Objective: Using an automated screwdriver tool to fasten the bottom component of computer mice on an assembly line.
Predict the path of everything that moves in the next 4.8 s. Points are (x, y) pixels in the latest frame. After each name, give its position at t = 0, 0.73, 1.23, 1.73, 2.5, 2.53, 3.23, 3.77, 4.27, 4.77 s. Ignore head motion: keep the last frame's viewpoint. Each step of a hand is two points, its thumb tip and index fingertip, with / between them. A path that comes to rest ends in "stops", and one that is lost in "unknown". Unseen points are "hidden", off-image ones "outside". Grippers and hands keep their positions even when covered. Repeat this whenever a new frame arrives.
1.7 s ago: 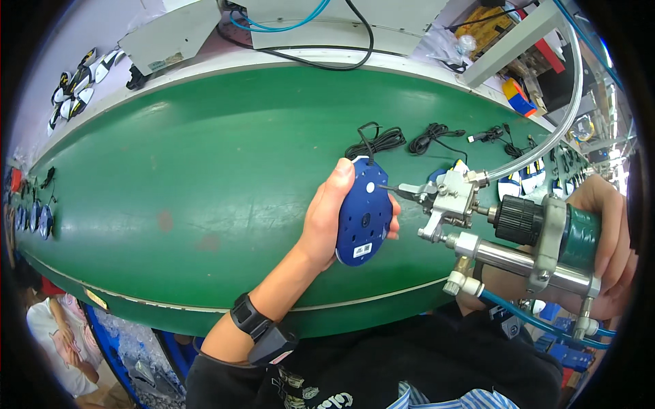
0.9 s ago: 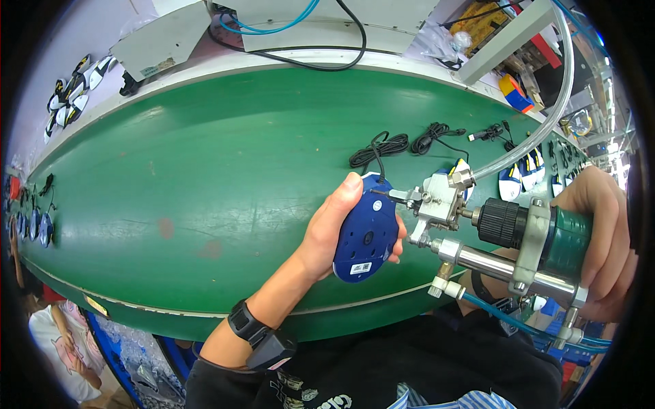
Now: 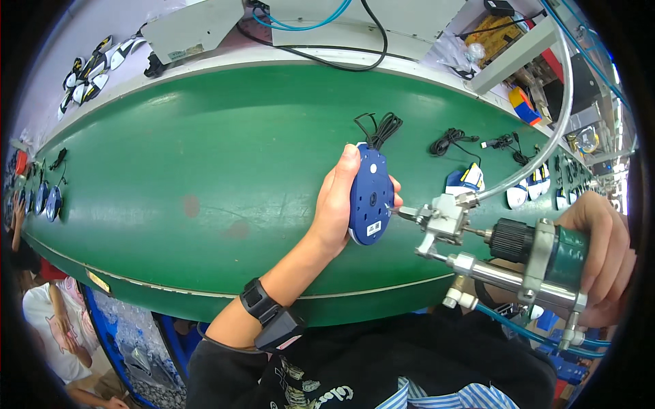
green pneumatic screwdriver: (553, 254) (516, 246) (517, 241) (514, 244) (552, 218) (544, 215) (518, 218) (538, 248) (505, 249) (505, 251)
blue and white wired mouse: (372, 195) (372, 198) (374, 198) (377, 199) (352, 185) (351, 187) (363, 190) (336, 183) (344, 182) (345, 183)
left hand: (345, 146)/(384, 171) (350, 149)/(386, 174) (351, 146)/(389, 176) (356, 148)/(393, 178) (312, 138)/(367, 160) (313, 138)/(368, 161) (318, 138)/(374, 161) (306, 133)/(357, 155) (306, 135)/(361, 156) unknown
right hand: (573, 310)/(589, 311) (584, 304)/(588, 299) (606, 297)/(600, 304) (606, 300)/(601, 301) (623, 245)/(615, 256) (624, 240)/(615, 257) (615, 249)/(610, 256) (589, 295)/(594, 294) (562, 289)/(576, 295) (555, 292)/(573, 296)

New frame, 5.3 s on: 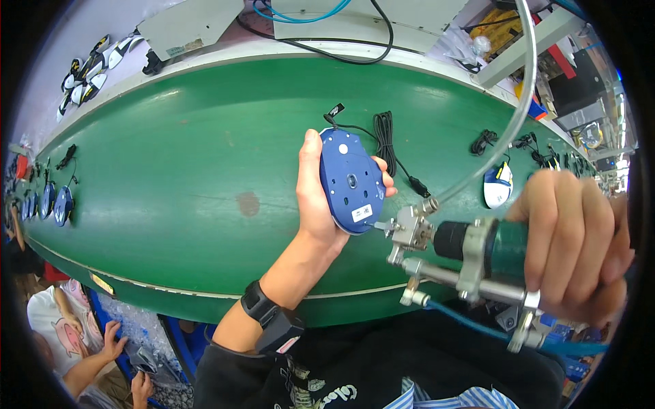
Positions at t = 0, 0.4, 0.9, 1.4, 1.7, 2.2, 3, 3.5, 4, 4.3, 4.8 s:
green pneumatic screwdriver: (495, 246) (580, 181) hidden hidden (623, 155) (597, 153) hidden hidden hidden hidden (530, 177)
blue and white wired mouse: (351, 181) (356, 180) (431, 171) (466, 164) (479, 162) stops
blue and white wired mouse: (63, 207) (63, 207) (63, 207) (63, 207) (63, 207) (63, 207) (315, 217) (301, 217) stops
left hand: (305, 133)/(366, 151) (321, 130)/(377, 149) (345, 132)/(356, 129) (386, 155)/(383, 137) (258, 130)/(243, 118) (91, 180)/(69, 174) (325, 276)/(354, 245) unknown

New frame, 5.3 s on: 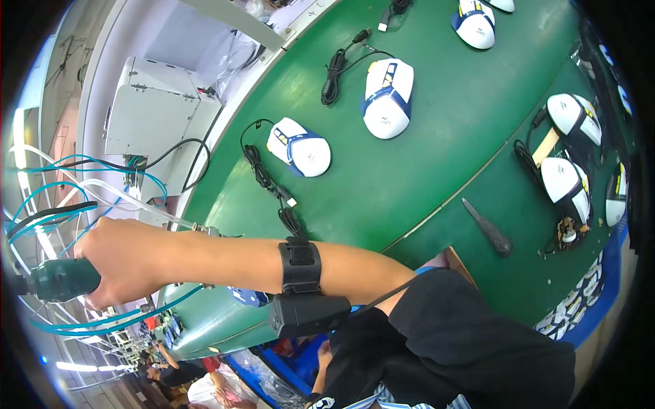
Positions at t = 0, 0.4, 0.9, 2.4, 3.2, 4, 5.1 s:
green pneumatic screwdriver: (72, 279) (84, 284) (86, 285) (73, 246) (83, 256) (142, 254) (155, 268)
blue and white wired mouse: (249, 294) (249, 294) (249, 294) (249, 294) (250, 275) (233, 239) (240, 250)
left hand: (327, 345)/(328, 347) (340, 346)/(339, 347) (339, 338)/(336, 338) (150, 396)/(104, 357) (247, 279)/(243, 264) (213, 234)/(233, 211) (216, 242)/(246, 223)
right hand: (100, 315)/(97, 286) (116, 308)/(112, 282) (116, 307)/(117, 286) (88, 257)/(105, 233) (74, 257)/(94, 232) (62, 290)/(68, 280) (100, 309)/(94, 294)

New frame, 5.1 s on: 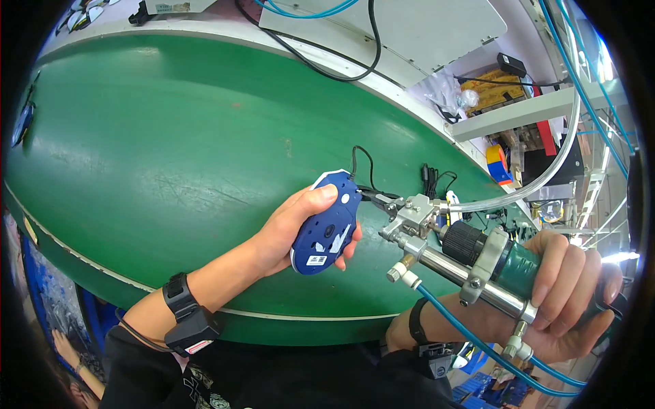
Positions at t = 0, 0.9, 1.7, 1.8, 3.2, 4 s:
green pneumatic screwdriver: (512, 266) (541, 284) (546, 308) (548, 314) (546, 298) (502, 280)
blue and white wired mouse: (326, 223) (322, 216) (318, 195) (316, 197) stops
left hand: (329, 186)/(357, 206) (323, 165)/(347, 196) (318, 146)/(339, 172) (315, 141)/(339, 168) (303, 143)/(334, 161) (286, 137)/(338, 162)
right hand: (604, 317)/(607, 293) (580, 338)/(582, 324) (567, 364)/(572, 354) (559, 377)/(566, 362) (595, 344)/(590, 347) (596, 312)/(595, 303)

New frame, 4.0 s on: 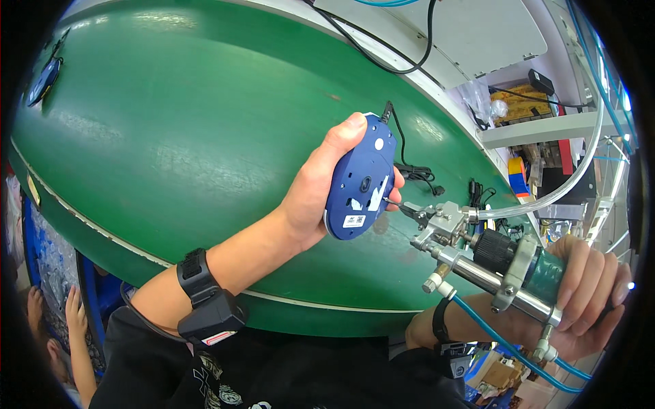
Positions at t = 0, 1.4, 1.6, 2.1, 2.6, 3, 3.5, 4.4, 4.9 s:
green pneumatic screwdriver: (540, 272) (503, 307) (551, 306) (618, 259) hidden (608, 263) (610, 272) hidden (629, 238)
blue and white wired mouse: (361, 178) (351, 166) (349, 165) (430, 184) (525, 273) stops
blue and white wired mouse: (45, 81) (45, 81) (45, 81) (45, 81) (45, 81) (45, 81) (63, 66) (400, 293) (406, 224)
left hand: (354, 113)/(393, 148) (336, 104)/(381, 141) (345, 105)/(379, 143) (347, 134)/(323, 91) (371, 171)/(373, 137) (207, 76)/(202, 41) (65, 81)/(65, 50) (326, 277)/(367, 240) (370, 149)/(369, 148)

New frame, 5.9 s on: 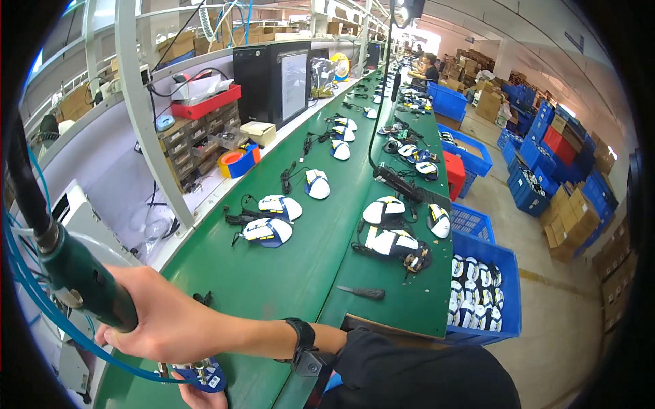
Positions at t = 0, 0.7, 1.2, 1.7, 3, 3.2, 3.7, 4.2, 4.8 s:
green pneumatic screwdriver: (92, 284) (101, 289) (103, 292) (101, 298) (93, 304) (94, 303) (97, 304) (101, 299) (122, 277)
left hand: (173, 372)/(181, 352) (179, 370)/(186, 351) (179, 370)/(186, 349) (180, 369)/(188, 350) (184, 374)/(194, 356) (184, 374)/(195, 356) (184, 374)/(197, 356) (184, 374)/(195, 357) (179, 365)/(204, 344)
right hand: (113, 335)/(91, 302) (111, 347)/(97, 317) (109, 350)/(94, 327) (105, 354)/(91, 327) (104, 361)/(81, 322) (107, 361)/(85, 322) (106, 361)/(83, 318) (111, 361)/(81, 313) (129, 338)/(90, 284)

